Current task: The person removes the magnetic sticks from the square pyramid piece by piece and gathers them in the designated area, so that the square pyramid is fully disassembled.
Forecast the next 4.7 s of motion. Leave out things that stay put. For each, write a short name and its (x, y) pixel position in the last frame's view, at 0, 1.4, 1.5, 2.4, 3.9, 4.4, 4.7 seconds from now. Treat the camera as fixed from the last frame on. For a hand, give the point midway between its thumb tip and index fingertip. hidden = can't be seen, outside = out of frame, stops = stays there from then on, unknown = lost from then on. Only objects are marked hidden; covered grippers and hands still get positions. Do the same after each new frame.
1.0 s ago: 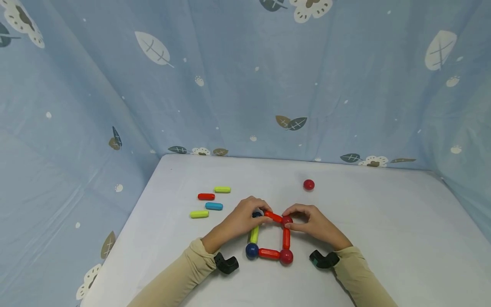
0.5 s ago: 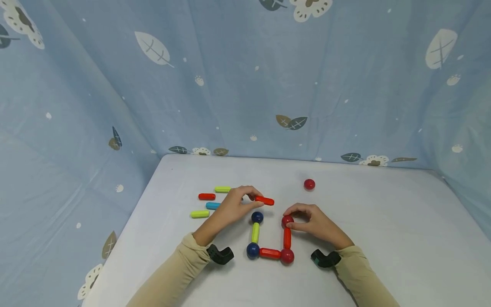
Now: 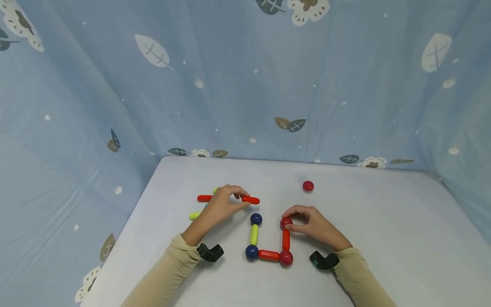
red magnetic stick: (251, 200) (234, 202) stops
dark blue magnetic ball: (256, 219) (256, 219) (256, 219) (261, 217) (284, 227) (286, 225) (292, 216)
yellow-green magnetic stick: (254, 235) (254, 235) (254, 235) (254, 229) (268, 228) stops
dark blue magnetic ball: (252, 252) (252, 252) (252, 252) (245, 247) (253, 226) stops
red magnetic stick: (269, 255) (269, 255) (269, 255) (260, 254) (252, 247) stops
red magnetic ball: (286, 258) (286, 258) (286, 258) (276, 264) (251, 264) stops
red magnetic stick: (286, 240) (286, 240) (286, 240) (282, 246) (269, 265) stops
red magnetic ball: (286, 223) (286, 223) (286, 223) (287, 232) (286, 264) stops
left hand: (248, 204) (231, 205) (233, 206) (246, 243) (263, 232) stops

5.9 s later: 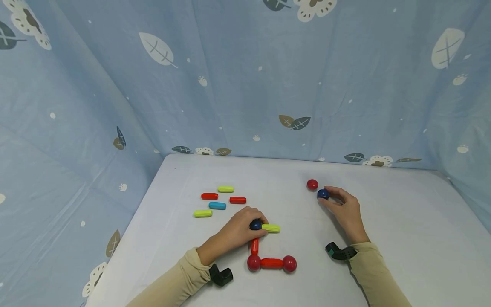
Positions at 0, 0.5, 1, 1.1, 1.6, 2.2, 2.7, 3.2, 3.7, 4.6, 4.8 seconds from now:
yellow-green magnetic stick: (271, 228) (270, 228) (268, 222) (266, 220) (266, 219) (267, 226) (266, 227) (266, 227) (266, 227) (252, 210) (251, 208)
dark blue magnetic ball: (255, 225) (256, 226) (257, 225) (264, 227) (275, 228) (282, 228) stops
red magnetic stick: (255, 246) (255, 246) (256, 245) (259, 244) (266, 241) (272, 240) stops
red magnetic ball: (254, 263) (254, 263) (255, 262) (254, 260) (256, 257) (261, 254) stops
red magnetic ball: (289, 263) (289, 263) (290, 268) (289, 272) (287, 281) stops
left hand: (266, 231) (267, 231) (266, 226) (265, 225) (266, 224) (267, 231) (268, 233) (267, 233) (266, 233) (249, 213) (248, 212)
right hand: (322, 195) (326, 190) (318, 190) (311, 195) (286, 220) (280, 229) stops

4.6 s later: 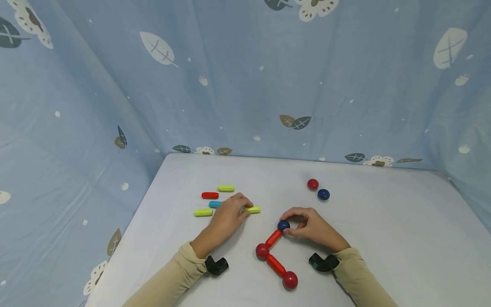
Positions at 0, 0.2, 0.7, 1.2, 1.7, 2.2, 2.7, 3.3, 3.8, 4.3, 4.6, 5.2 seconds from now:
dark blue magnetic ball: (284, 226) (283, 226) (284, 226) (284, 226) (283, 226) (283, 226) (290, 220) (311, 203) (338, 195) (336, 198) (337, 198) (338, 203)
left hand: (250, 213) (249, 211) (265, 222) (273, 243) (271, 246) (270, 245) (268, 249) (268, 249) (268, 248) (269, 248) (269, 249) (271, 243)
right hand: (282, 228) (281, 228) (282, 228) (282, 228) (281, 229) (281, 229) (287, 223) (310, 205) (337, 195) (336, 197) (336, 196) (319, 196)

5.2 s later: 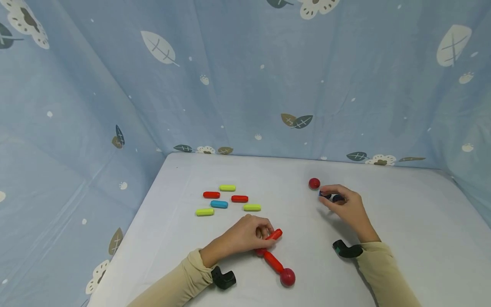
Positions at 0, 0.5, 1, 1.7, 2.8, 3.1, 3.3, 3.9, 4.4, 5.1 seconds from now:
red magnetic stick: (275, 235) (272, 228) (268, 221) (270, 228) (241, 219) (238, 217) stops
red magnetic ball: (260, 252) (268, 234) (271, 226) (285, 226) stops
red magnetic stick: (273, 262) (276, 250) (276, 242) (286, 244) (288, 240) (288, 240) (288, 240) (283, 239) (280, 237) (279, 235)
red magnetic ball: (288, 277) (283, 269) (284, 259) (289, 263) (289, 258) (289, 258) (289, 258) (278, 256) (270, 252) (266, 250)
left hand: (272, 243) (273, 234) (270, 226) (269, 232) (239, 222) (236, 221) (237, 220) (272, 234) (276, 240) (276, 242)
right hand: (321, 196) (293, 214) (283, 221) (282, 227) stops

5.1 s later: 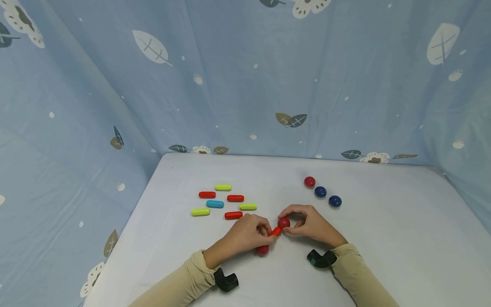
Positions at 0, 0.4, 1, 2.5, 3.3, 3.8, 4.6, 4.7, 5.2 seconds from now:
red magnetic ball: (284, 223) (284, 223) (284, 222) (348, 199) (349, 208) stops
red magnetic stick: (275, 234) (275, 233) (274, 233) (273, 235) (273, 235) (273, 232) (266, 224) (266, 226) (265, 229)
red magnetic ball: (262, 249) (262, 249) (261, 248) (261, 251) (260, 251) (261, 249) (280, 229) stops
left hand: (271, 241) (270, 241) (270, 240) (270, 243) (270, 243) (269, 239) (269, 229) (269, 231) (271, 234)
right hand: (280, 226) (281, 227) (281, 226) (349, 198) (350, 190) (321, 194) (285, 224) (283, 226) (279, 229)

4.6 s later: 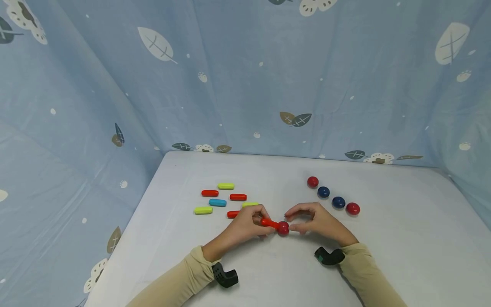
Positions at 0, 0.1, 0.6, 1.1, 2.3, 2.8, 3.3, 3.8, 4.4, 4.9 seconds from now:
red magnetic stick: (269, 223) (269, 225) (268, 229) (268, 230) (224, 223) (214, 224) stops
red magnetic ball: (283, 229) (284, 226) (283, 226) (284, 227) (284, 227) (284, 227) (285, 227) (285, 226) (303, 207) (361, 192)
left hand: (272, 229) (272, 230) (274, 233) (274, 235) (228, 228) (217, 227) (226, 225) (275, 253) stops
right hand: (288, 223) (286, 226) (282, 228) (281, 229) (282, 229) (283, 229) (282, 229) (282, 228) (303, 208) (363, 192)

